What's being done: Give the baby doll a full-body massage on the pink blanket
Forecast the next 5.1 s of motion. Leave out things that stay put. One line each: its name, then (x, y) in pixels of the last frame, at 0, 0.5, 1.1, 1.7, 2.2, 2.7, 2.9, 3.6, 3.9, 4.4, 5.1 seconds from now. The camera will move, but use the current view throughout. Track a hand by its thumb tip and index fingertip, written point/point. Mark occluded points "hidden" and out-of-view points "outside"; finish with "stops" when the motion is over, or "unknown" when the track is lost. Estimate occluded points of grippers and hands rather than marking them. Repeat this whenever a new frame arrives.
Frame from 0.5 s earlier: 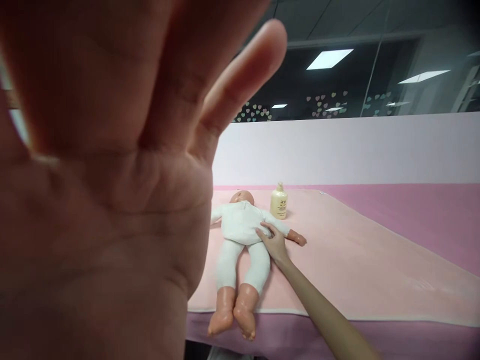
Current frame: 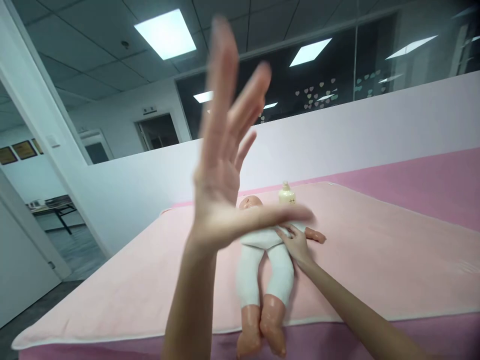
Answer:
right hand: (277, 230)/(277, 225) (269, 235)/(275, 224) (281, 243)/(274, 224) (258, 209)/(253, 206) (255, 214)/(255, 211) (255, 217)/(255, 217) (255, 217)/(256, 217) (257, 211)/(258, 208) (264, 240)/(263, 237) (265, 237)/(267, 237) (261, 228)/(261, 230)

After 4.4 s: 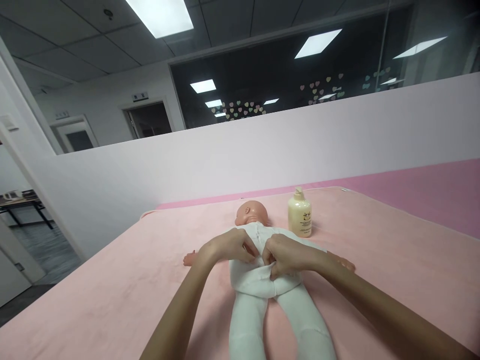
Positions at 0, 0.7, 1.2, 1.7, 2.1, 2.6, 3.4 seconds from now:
left hand: (253, 264)/(263, 263) (252, 269)/(260, 273) (250, 244)/(259, 245) (247, 248)/(252, 252) (252, 246)/(255, 251) (264, 240)/(268, 244) (249, 236)/(255, 236)
right hand: (274, 275)/(278, 276) (268, 257)/(268, 259) (269, 254)/(272, 263) unknown

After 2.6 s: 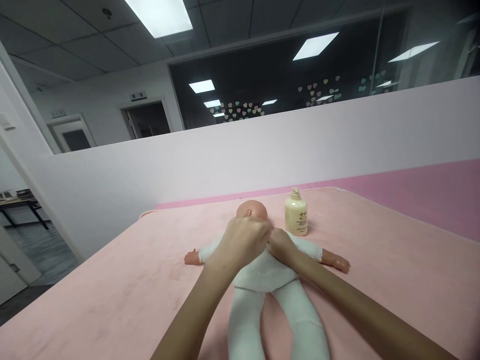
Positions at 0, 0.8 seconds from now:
left hand: (262, 238)/(266, 242) (247, 235)/(253, 235)
right hand: (265, 240)/(265, 246) (265, 219)/(265, 205)

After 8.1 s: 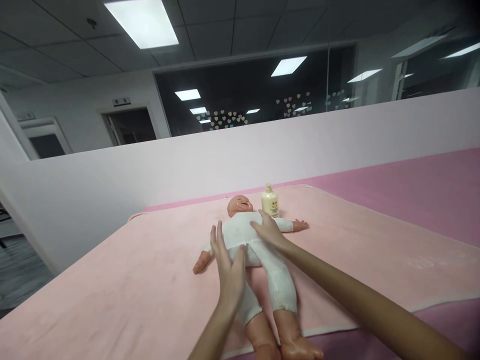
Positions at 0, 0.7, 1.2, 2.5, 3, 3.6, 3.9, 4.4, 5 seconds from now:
left hand: (240, 245)/(219, 224) (231, 203)/(230, 200) (234, 201)/(235, 197) (234, 202)/(234, 199) (234, 200)/(233, 198) (234, 201)/(234, 199) (229, 204)/(234, 199) (243, 214)/(231, 200) (239, 211)/(230, 201)
right hand: (253, 221)/(253, 210) (241, 196)/(237, 201) (239, 201)/(240, 197) (239, 202)/(240, 198) (240, 200)/(240, 198) (239, 201)/(240, 198) (242, 201)/(240, 199) (242, 210)/(244, 200) (242, 211)/(243, 200)

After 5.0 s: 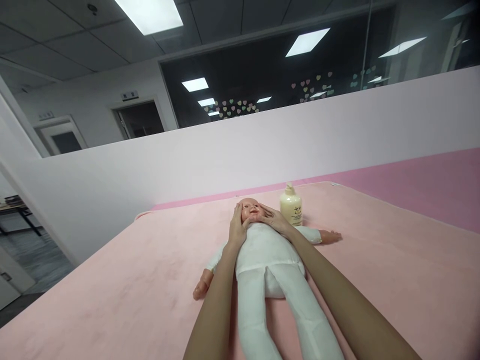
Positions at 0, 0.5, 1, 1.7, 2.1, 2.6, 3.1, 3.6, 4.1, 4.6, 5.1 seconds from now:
left hand: (252, 217)/(241, 203) (251, 215)/(243, 204) (245, 212)/(243, 204) (249, 213)/(243, 204) (240, 210)/(243, 204) (282, 188)/(302, 188) (269, 196)/(291, 186) (294, 248)/(299, 247) (268, 234)/(274, 231) (246, 242)/(247, 231) (254, 242)/(254, 233)
right hand: (256, 217)/(257, 203) (256, 217)/(257, 204) (261, 209)/(258, 206) (259, 212)/(258, 205) (259, 212)/(255, 205) (291, 171)/(286, 171) (293, 182)/(287, 186) (297, 166)/(287, 170) (333, 140)/(303, 147) (255, 244)/(247, 247) (260, 234)/(266, 223)

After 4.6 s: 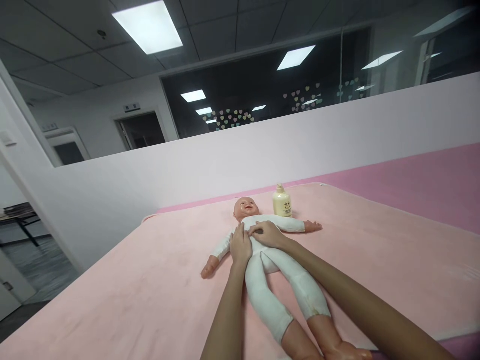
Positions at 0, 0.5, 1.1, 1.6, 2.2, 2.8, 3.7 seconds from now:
left hand: (245, 231)/(245, 223) (251, 229)/(251, 224) (263, 232)/(265, 222) (255, 231)/(256, 221) (249, 231)/(237, 225) (233, 237)/(219, 230) (198, 238)/(183, 242)
right hand: (252, 231)/(246, 234) (256, 225)/(261, 217) (271, 225)/(268, 218) (259, 232)/(249, 226) (270, 223)/(276, 218) (290, 225)/(294, 218) (308, 218)/(307, 215)

